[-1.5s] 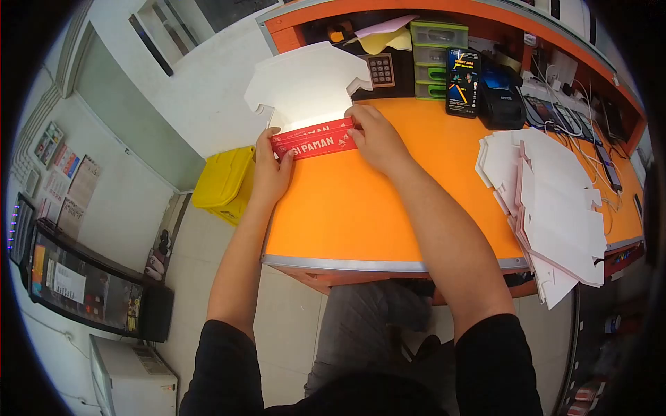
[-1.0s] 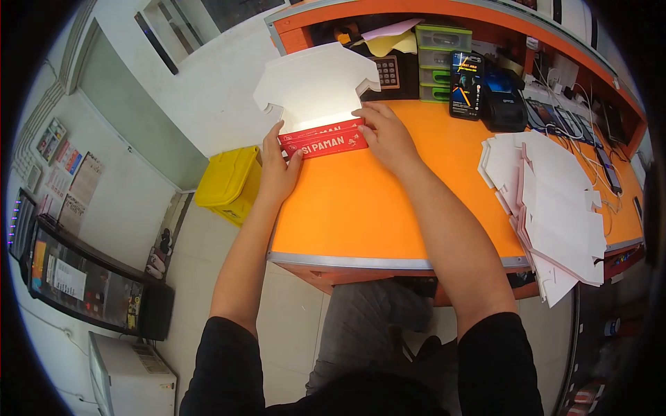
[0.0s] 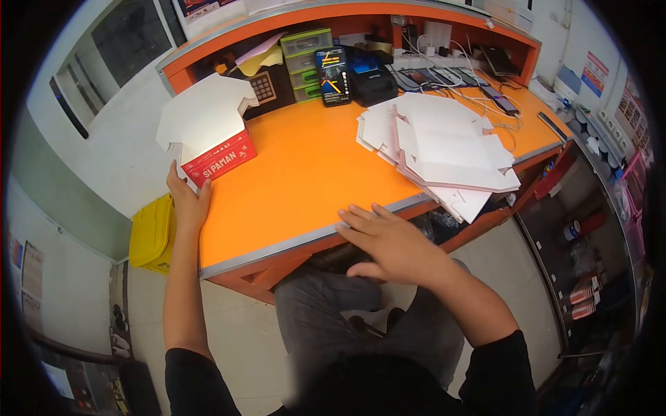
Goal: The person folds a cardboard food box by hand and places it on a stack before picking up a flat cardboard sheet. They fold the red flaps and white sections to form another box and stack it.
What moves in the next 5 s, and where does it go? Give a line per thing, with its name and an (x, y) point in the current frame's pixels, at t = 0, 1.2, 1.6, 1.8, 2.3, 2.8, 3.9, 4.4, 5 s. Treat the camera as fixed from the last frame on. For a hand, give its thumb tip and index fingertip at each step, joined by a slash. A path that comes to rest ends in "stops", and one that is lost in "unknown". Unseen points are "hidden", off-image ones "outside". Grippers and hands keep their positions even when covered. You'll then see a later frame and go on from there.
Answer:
red and white foldable cardboard food box: (450, 144) (515, 96) (455, 296) (437, 282) (390, 324) (385, 284) (365, 281) (379, 281) (388, 272)
left hand: (207, 179)/(174, 161) (333, 294)/(329, 264) (376, 340)/(380, 322) (382, 357)/(390, 332) (365, 354)/(382, 337) (356, 296)/(366, 297) (370, 305)/(364, 293) (377, 316)/(366, 285) (368, 308)/(360, 277)
right hand: (349, 274)/(343, 227) (554, 172)/(549, 136) (549, 404)/(532, 385) (518, 391)/(501, 377) (446, 371)/(429, 358) (368, 356)/(357, 338) (374, 314)/(379, 315) (374, 307)/(379, 307) (392, 279)/(394, 280)

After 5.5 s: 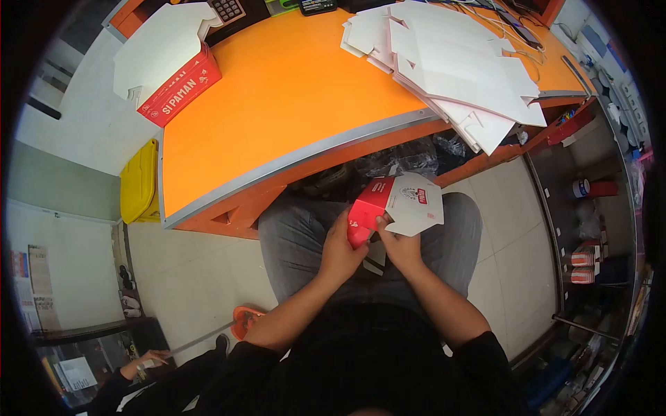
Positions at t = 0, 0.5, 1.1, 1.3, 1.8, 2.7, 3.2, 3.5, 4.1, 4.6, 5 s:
red and white foldable cardboard food box: (387, 206) (387, 210) (390, 210) (366, 207) (387, 208) (367, 240) (382, 251) (388, 259) (387, 234) (375, 227) (388, 230)
left hand: (364, 244)/(350, 209) (368, 243)/(353, 209) (369, 236)/(353, 207) (349, 224)/(342, 209) (370, 251)/(372, 252) (325, 220)/(343, 225) (343, 245)/(350, 229) (372, 256)/(371, 231) (389, 236)/(386, 218) (382, 229)/(383, 215) (395, 232)/(398, 221)
right hand: (378, 221)/(383, 215) (381, 219)/(384, 213) (375, 223)/(378, 218) (404, 209)/(417, 196) (442, 202)/(438, 192) (392, 287)/(378, 272) (398, 300)/(386, 297) (413, 290)/(413, 276) (412, 257)/(420, 230) (379, 264)/(387, 230) (391, 259)/(400, 228)

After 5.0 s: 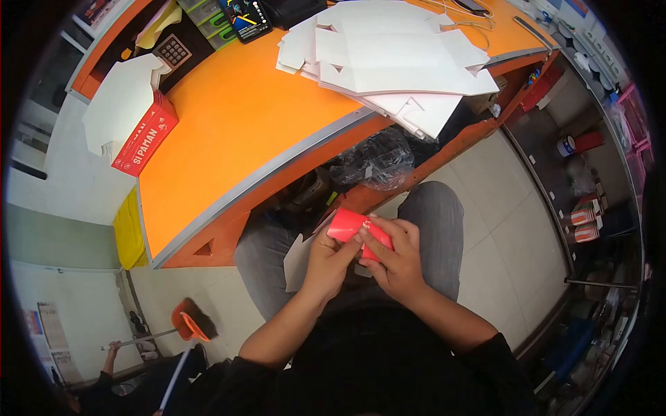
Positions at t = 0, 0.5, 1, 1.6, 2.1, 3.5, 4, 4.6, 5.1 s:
red and white foldable cardboard food box: (351, 235) (348, 230) (368, 261) (366, 264) (364, 260) (352, 248) (408, 241) (191, 226) (100, 121)
left hand: (359, 235)/(361, 224) (356, 229)/(364, 220) (370, 266)/(375, 255) (366, 268)/(365, 256) (361, 266)/(348, 223) (348, 246)/(338, 219) (278, 283)/(271, 228) (208, 301)/(153, 237) (89, 167)/(81, 150)
right hand: (361, 263)/(360, 231) (383, 250)/(382, 220) (382, 249)/(374, 235) (377, 260)/(371, 250) (370, 256)/(367, 250) (348, 291)/(354, 235) (502, 315)/(493, 188) (264, 299)/(245, 142) (125, 112)/(139, 72)

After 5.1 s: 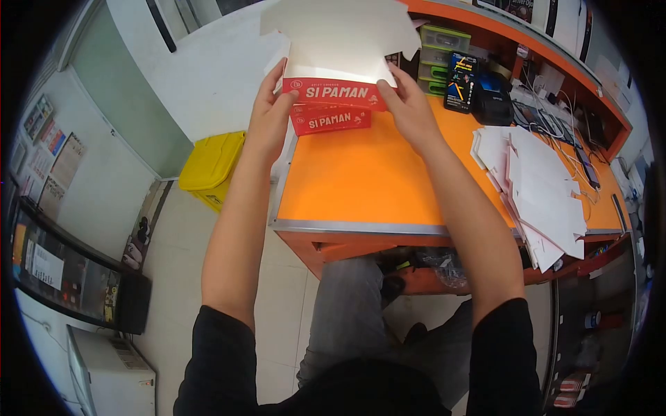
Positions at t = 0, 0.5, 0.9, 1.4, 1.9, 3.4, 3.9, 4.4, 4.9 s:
red and white foldable cardboard food box: (336, 68) (321, 68) (331, 69) (332, 73) (334, 74) (338, 77) (338, 85) stops
left hand: (297, 91)/(291, 67) (287, 97)/(288, 87) (297, 103)/(295, 92) (298, 103)/(290, 98) (299, 102)/(296, 96) (299, 96)/(291, 78) (309, 104)/(296, 78) (307, 105)/(299, 98) (305, 106)/(301, 100)
right hand: (371, 87)/(387, 65) (366, 86)/(377, 64) (379, 84)/(384, 68) (372, 91)/(381, 85) (372, 100)/(382, 86) (374, 103)/(375, 74) (374, 110)/(374, 88) (373, 110)/(375, 94) (374, 110)/(377, 96)

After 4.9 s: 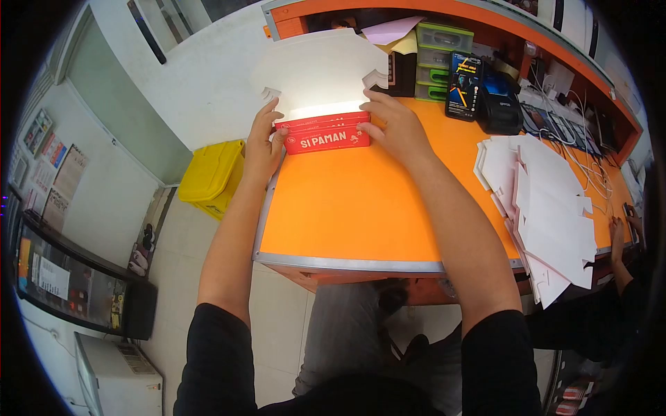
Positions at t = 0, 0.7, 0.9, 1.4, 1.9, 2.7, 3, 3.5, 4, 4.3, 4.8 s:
stack of nested red and white food boxes: (325, 135) (326, 132) (325, 130) (292, 136) (287, 101) (306, 108) (302, 108) (296, 106) (294, 111) (298, 112) (312, 113)
red and white foldable cardboard food box: (322, 101) (322, 94) (322, 93) (298, 87) (313, 55) (329, 58) (322, 58) (325, 67) (336, 83) (341, 88) (359, 88)
left hand: (287, 125)/(283, 118) (307, 133)/(271, 100) (310, 142)/(274, 101) (277, 150)/(237, 120) (301, 107)/(272, 86) (320, 124)/(285, 96) (311, 118)/(274, 99) (294, 111)/(265, 97) (277, 114)/(294, 104) (284, 114)/(303, 106) (307, 124)/(294, 97)
right hand: (363, 126)/(366, 109) (365, 119)/(366, 102) (364, 115)/(364, 106) (349, 121)/(346, 123) (355, 109)/(357, 104) (370, 103)/(379, 100) (365, 107)/(383, 86) (347, 123)/(353, 118) (341, 144)/(332, 147) (341, 156)/(336, 156) (346, 143)/(330, 137)

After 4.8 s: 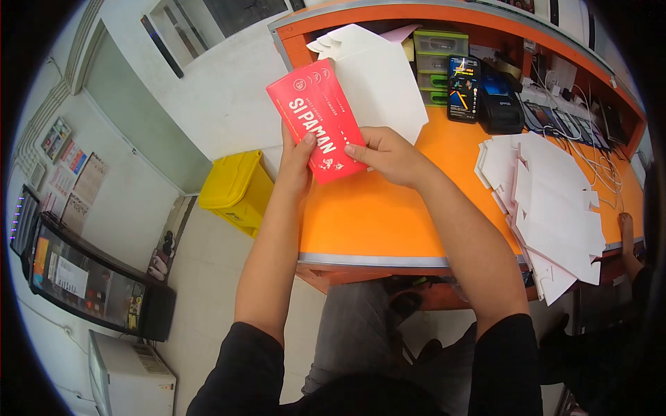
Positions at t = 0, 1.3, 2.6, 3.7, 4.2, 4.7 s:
stack of nested red and white food boxes: (315, 123) (326, 109) (324, 125) (335, 136) (335, 153) (320, 149)
red and white foldable cardboard food box: (356, 98) (371, 93) (364, 88) (334, 97) (328, 114) (311, 111)
left hand: (311, 133)/(300, 109) (335, 150)/(307, 107) (340, 144)/(333, 121) (266, 123)/(273, 113) (294, 134)/(282, 121) (297, 129)/(268, 129)
right hand: (345, 147)/(332, 143) (355, 133)/(344, 131) (355, 126)/(342, 129) (369, 135)/(379, 114) (377, 142)/(372, 110) (365, 157)/(359, 123)

